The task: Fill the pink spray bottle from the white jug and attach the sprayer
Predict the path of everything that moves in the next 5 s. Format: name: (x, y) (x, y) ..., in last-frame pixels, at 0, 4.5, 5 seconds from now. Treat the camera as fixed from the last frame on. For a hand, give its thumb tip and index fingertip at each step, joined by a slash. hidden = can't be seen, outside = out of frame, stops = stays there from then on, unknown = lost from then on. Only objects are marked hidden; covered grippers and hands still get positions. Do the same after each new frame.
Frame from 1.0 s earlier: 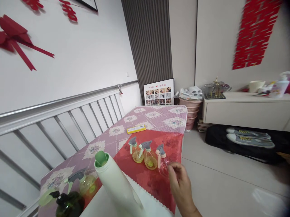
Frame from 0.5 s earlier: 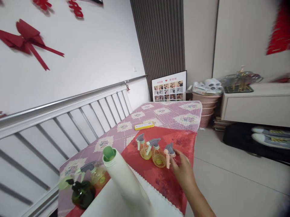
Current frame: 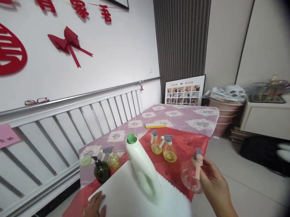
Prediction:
gray and pink sprayer head: (198, 159) (162, 174) (159, 175)
right hand: (192, 162)/(195, 156) (161, 185)/(159, 178) (146, 177)/(147, 171)

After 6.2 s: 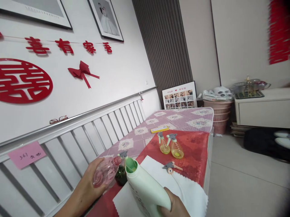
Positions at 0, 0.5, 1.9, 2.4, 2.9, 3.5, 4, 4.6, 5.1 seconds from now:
pink translucent spray bottle: (106, 172) (109, 166) (111, 161) (112, 160) stops
left hand: (104, 179)/(103, 159) (105, 173)/(108, 153) (105, 167)/(111, 151) (105, 164)/(112, 150) (105, 164)/(112, 150) (105, 163)/(112, 150) (103, 162)/(112, 149) stops

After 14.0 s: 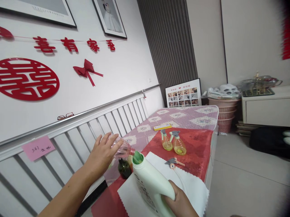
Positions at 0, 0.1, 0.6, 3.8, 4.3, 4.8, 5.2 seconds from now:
pink translucent spray bottle: (122, 148) (122, 148) (123, 148) hidden hidden (152, 210) (154, 211)
gray and pink sprayer head: (173, 163) (173, 163) (173, 163) (166, 158) (166, 159) (167, 146) (141, 148)
white jug with green spout: (152, 184) (151, 184) (152, 184) (144, 160) stops
right hand: (166, 195)/(163, 192) (166, 195)/(162, 191) (166, 195)/(162, 192) (171, 162)/(173, 165) (170, 163)/(172, 162) (173, 153)/(179, 158) (145, 159)/(148, 155)

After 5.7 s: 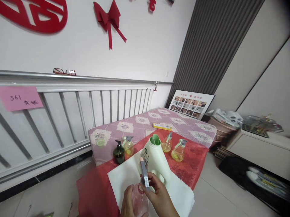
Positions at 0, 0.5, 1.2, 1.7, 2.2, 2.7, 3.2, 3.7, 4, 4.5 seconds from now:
gray and pink sprayer head: (145, 173) (146, 175) (146, 177) (145, 180) (146, 173) (142, 174) (145, 178) (145, 181) (143, 183) (142, 184)
left hand: (141, 212)/(128, 185) (141, 211)/(131, 184) (140, 212)/(133, 185) (140, 212)/(133, 185) (141, 210)/(132, 185) (140, 212)/(133, 185) (140, 212)/(133, 186) (141, 209)/(131, 186) (138, 212)/(131, 183) (144, 192)/(141, 187)
right hand: (140, 184)/(141, 178) (141, 186)/(141, 176) (144, 187)/(139, 180) (145, 189)/(135, 173) (145, 182)/(138, 171) (142, 185)/(141, 183) (144, 188)/(138, 181) (141, 188)/(141, 187) (142, 192)/(141, 187) (140, 192)/(142, 191)

